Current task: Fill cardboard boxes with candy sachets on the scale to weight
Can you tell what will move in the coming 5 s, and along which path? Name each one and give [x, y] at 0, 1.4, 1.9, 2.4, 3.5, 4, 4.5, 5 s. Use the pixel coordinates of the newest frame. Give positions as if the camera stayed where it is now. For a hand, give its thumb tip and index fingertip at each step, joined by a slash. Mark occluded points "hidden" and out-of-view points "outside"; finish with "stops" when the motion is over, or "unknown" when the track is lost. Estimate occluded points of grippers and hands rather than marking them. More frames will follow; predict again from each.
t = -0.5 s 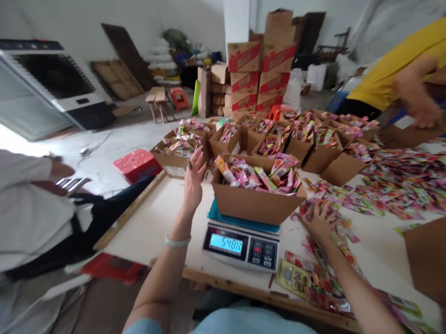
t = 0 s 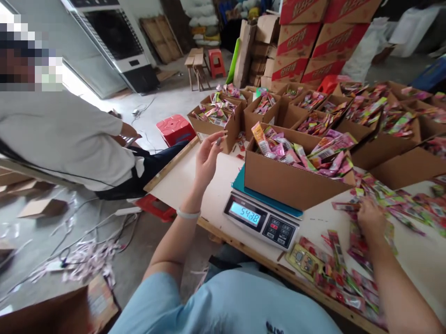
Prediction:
open cardboard box of sachets: [296, 169] [296, 169] [296, 169] [296, 169] [267, 165] [192, 146] stops
open cardboard box of sachets: [262, 111] [262, 111] [262, 111] [262, 111] [262, 111] [262, 111] [257, 113] [259, 100]
left hand: [218, 142]/[223, 135] [219, 136]/[223, 128] [223, 141]/[226, 134] [224, 142]/[226, 135] [224, 163]/[234, 161] [177, 151]/[179, 159] [227, 138]/[231, 135] unknown

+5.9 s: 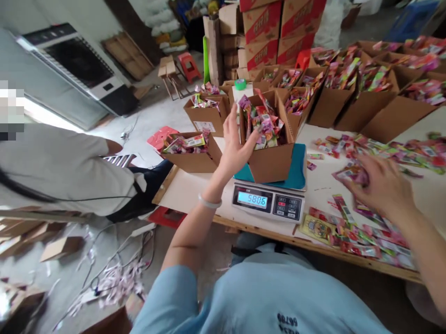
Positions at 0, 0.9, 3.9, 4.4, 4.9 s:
open cardboard box of sachets: [266, 137] [280, 142] stops
bunch of pink candy sachets: hidden hidden [304, 88] [405, 185] [395, 150]
left hand: [255, 134]/[239, 105] [258, 157]/[248, 125] [214, 118]/[218, 107] [202, 182]/[206, 179] [212, 169]/[215, 165]
right hand: [339, 184]/[346, 161] [376, 193]/[376, 189] [276, 90]/[289, 86] [396, 164]/[401, 153] [397, 124]/[400, 111]

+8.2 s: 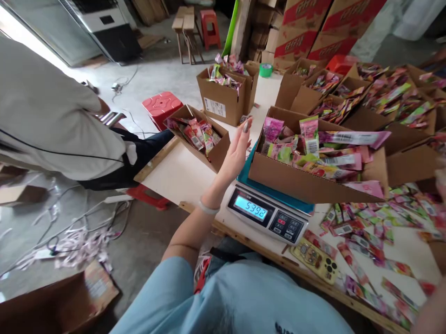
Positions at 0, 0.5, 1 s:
left hand: [243, 126]/[254, 119] [256, 126]/[260, 107] unknown

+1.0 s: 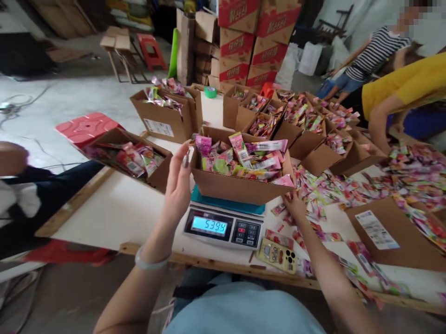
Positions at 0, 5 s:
right hand: [285, 198]/[294, 193] [355, 257]/[344, 242]

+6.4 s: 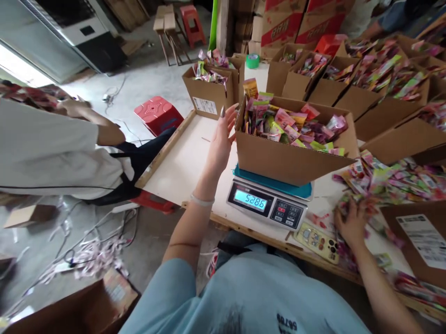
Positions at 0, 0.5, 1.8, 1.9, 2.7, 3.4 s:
bunch of green and pink sachets: [352, 210] [380, 157] [301, 111] [301, 111] [301, 111] hidden
small bunch of candy sachets: hidden hidden [347, 180] [350, 182] [445, 91] [326, 121]
left hand: [221, 111]/[237, 106] [228, 106]/[229, 95] [214, 114]/[212, 103] [212, 114]/[210, 103] [221, 120]/[219, 110] [228, 136]/[230, 130]
right hand: [335, 211]/[349, 199] [387, 159]/[386, 155] [333, 178]/[340, 176] [337, 179]/[340, 177] [431, 107]/[413, 108] unknown

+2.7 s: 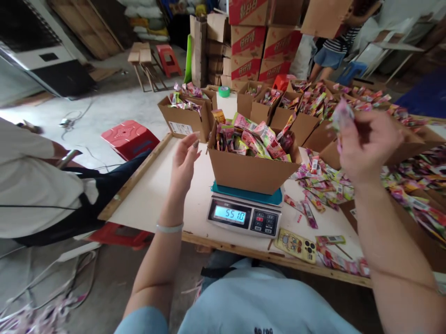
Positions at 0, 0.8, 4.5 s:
cardboard sachet box with white label: [415, 223] [415, 223] [248, 164]
small bunch of candy sachets: [344, 121] [283, 141] hidden
left hand: [196, 145]/[195, 136] [205, 157]/[207, 152] [202, 139]/[212, 131]

